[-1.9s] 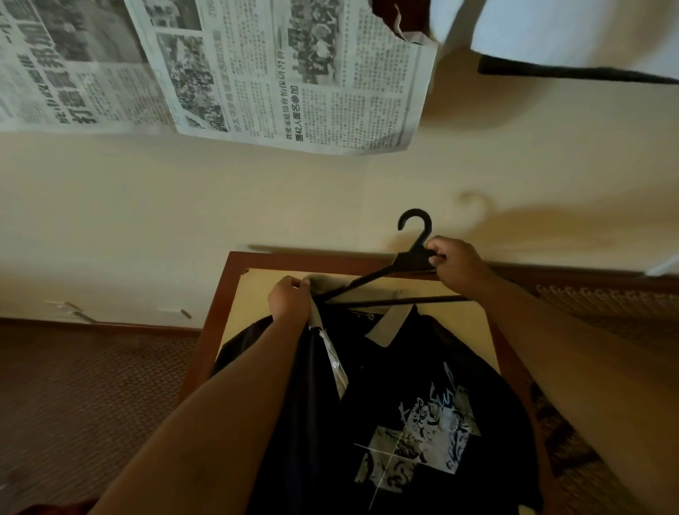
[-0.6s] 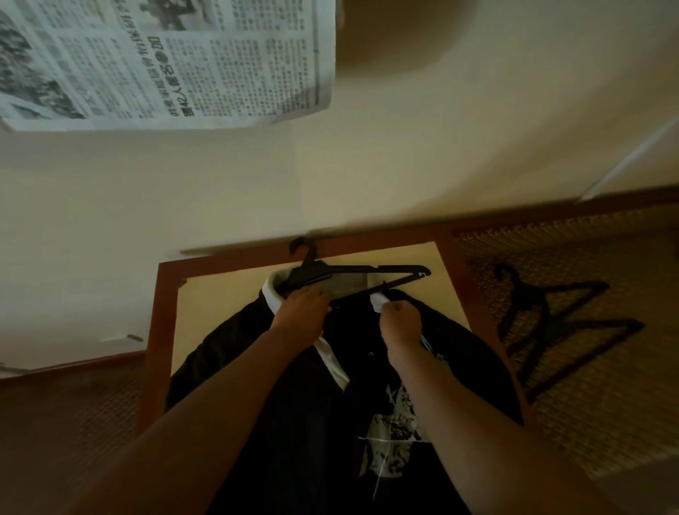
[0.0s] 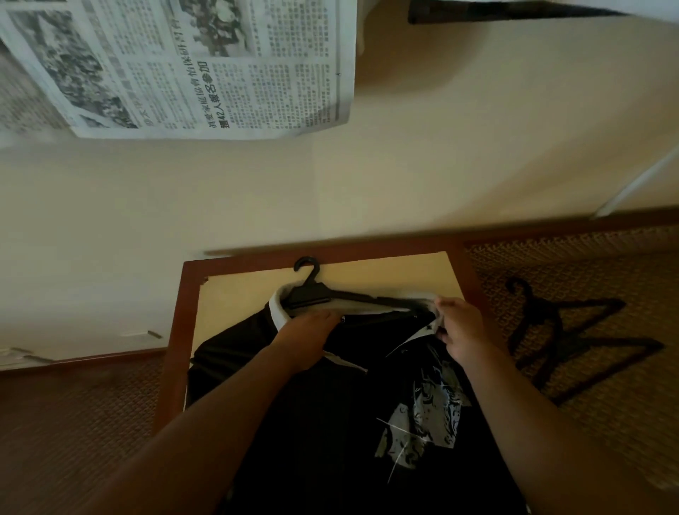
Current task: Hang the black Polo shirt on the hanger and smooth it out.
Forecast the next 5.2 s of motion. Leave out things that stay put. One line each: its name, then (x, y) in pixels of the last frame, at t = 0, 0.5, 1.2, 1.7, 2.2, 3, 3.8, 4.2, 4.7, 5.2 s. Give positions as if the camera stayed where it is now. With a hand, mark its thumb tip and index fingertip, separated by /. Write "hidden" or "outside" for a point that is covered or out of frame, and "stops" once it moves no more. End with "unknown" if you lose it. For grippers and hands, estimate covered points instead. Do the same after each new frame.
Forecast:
black plastic hanger: (311, 295) (326, 280) stops
left hand: (325, 334)/(340, 318) (342, 316)/(352, 303) (328, 323)/(318, 307) (337, 351)/(336, 344) (337, 351)/(343, 352) (339, 351)/(347, 353) (329, 350)/(330, 345) (315, 333)/(322, 320) (329, 325)/(327, 329) (329, 324)/(327, 329)
right hand: (435, 299)/(431, 309) (372, 291)/(381, 299) (357, 334)/(366, 333) (361, 350)/(360, 357) (348, 344)/(344, 346) (349, 351)/(340, 349) (353, 342)/(350, 349) (333, 329)/(348, 325) (351, 323)/(354, 332) (352, 324)/(356, 325)

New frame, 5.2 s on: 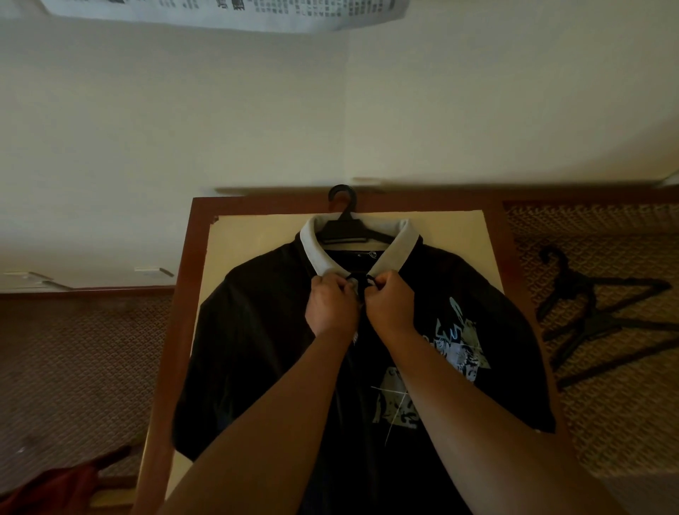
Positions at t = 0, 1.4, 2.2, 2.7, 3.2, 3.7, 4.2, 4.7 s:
left hand: (346, 278)/(343, 283) (353, 278)/(356, 281) (356, 286)/(362, 289) (359, 289)/(361, 284) (345, 284)/(349, 283) (345, 294)/(319, 263) (342, 306)/(315, 274) (395, 302)/(377, 264)
right hand: (371, 281)/(375, 282) (369, 280)/(367, 278) (365, 285)/(361, 284) (366, 284)/(361, 286) (371, 286)/(366, 289) (368, 242)/(359, 212) (383, 234)/(355, 207) (438, 280)/(443, 262)

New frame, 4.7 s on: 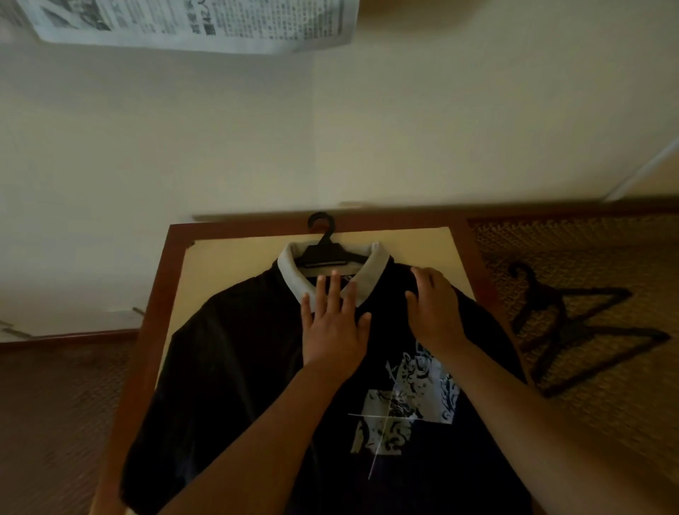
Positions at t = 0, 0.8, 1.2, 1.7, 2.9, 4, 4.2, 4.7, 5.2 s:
black polo shirt with grey collar: (334, 398) (349, 403) (350, 403) (344, 404) (336, 400) (351, 403) stops
left hand: (368, 309)/(349, 274) (410, 316)/(388, 280) (410, 316)/(387, 281) (409, 317)/(387, 282) (473, 350)/(447, 314) (393, 482)/(353, 431) (376, 494)/(345, 438) (236, 510)/(213, 457) outside/(227, 466)
right hand: (410, 289)/(413, 273) (468, 308)/(454, 306) (513, 342)/(498, 343) (518, 350)/(508, 337) (565, 367)/(569, 355) (436, 449)/(438, 399) (443, 445)/(440, 399) (350, 480)/(365, 418) (289, 496)/(320, 427)

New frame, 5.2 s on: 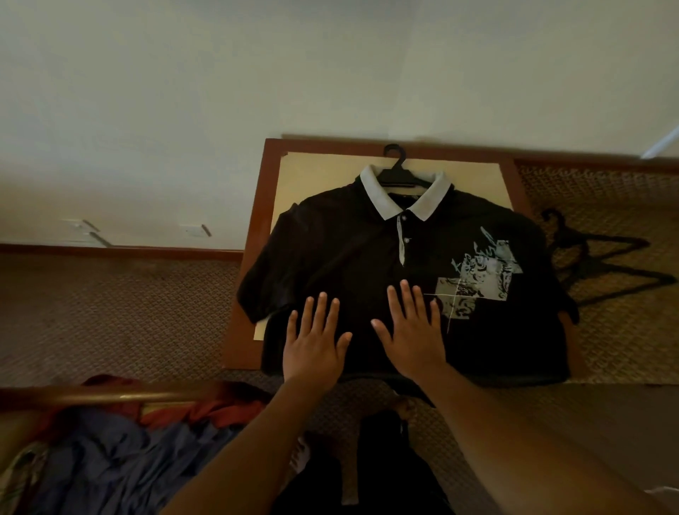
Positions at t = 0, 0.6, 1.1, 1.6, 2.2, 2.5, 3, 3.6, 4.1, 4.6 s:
left hand: (348, 330)/(331, 296) (254, 280)/(240, 274) (229, 254)/(243, 257) (240, 273)/(251, 278) (221, 233)/(224, 234) (289, 230)/(266, 215) (223, 251)/(195, 238) (223, 258)/(205, 231) (315, 220)/(298, 200) (356, 218)/(332, 199)
right hand: (376, 317)/(394, 286) (305, 264)/(321, 236) (303, 259)/(317, 232) (304, 258)/(317, 232) (304, 258)/(317, 233) (303, 256)/(316, 235) (301, 259)/(314, 232) (290, 261)/(306, 229) (355, 218)/(359, 205) (394, 185)/(387, 160)

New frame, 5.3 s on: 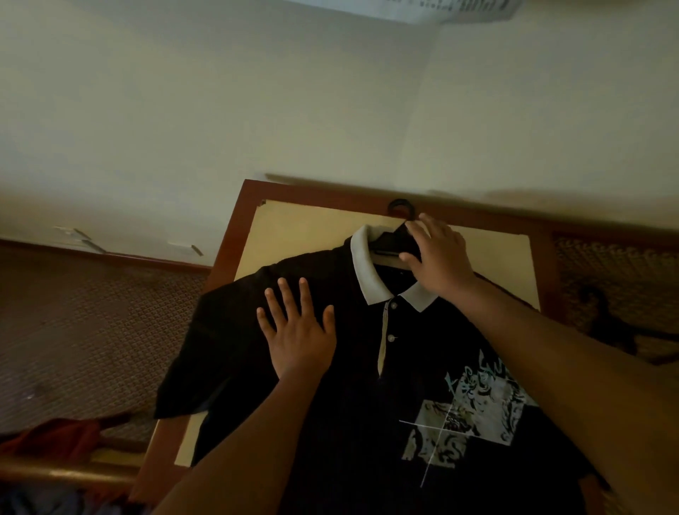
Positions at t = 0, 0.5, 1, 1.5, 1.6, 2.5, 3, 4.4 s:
black polo shirt with grey collar: (382, 395) (382, 395) (386, 388) (387, 381) stops
left hand: (329, 304)/(298, 276) (374, 279)/(354, 245) (356, 254)/(347, 225) (364, 230)/(362, 222) (361, 227)/(358, 225) (354, 225)/(348, 226) (345, 258)/(335, 243) (358, 260)/(342, 246)
right hand: (402, 252)/(409, 222) (430, 275)/(457, 248) (443, 265)/(464, 240) (431, 246)/(427, 233) (435, 247)/(429, 239) (440, 239)/(442, 231) (456, 249)/(458, 245) (448, 276)/(453, 271)

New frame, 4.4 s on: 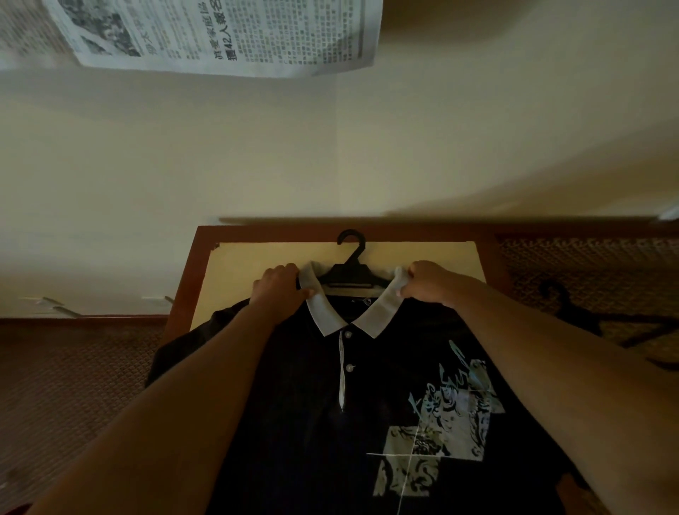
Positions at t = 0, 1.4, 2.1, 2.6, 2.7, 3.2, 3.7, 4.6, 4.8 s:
black polo shirt with grey collar: (355, 409) outside outside outside outside outside outside outside outside
black plastic hanger: (351, 275) outside hidden outside outside hidden hidden hidden hidden
left hand: (313, 288)/(298, 277) (396, 437)/(345, 408) outside outside outside outside outside unknown
right hand: (401, 292)/(407, 286) outside unknown

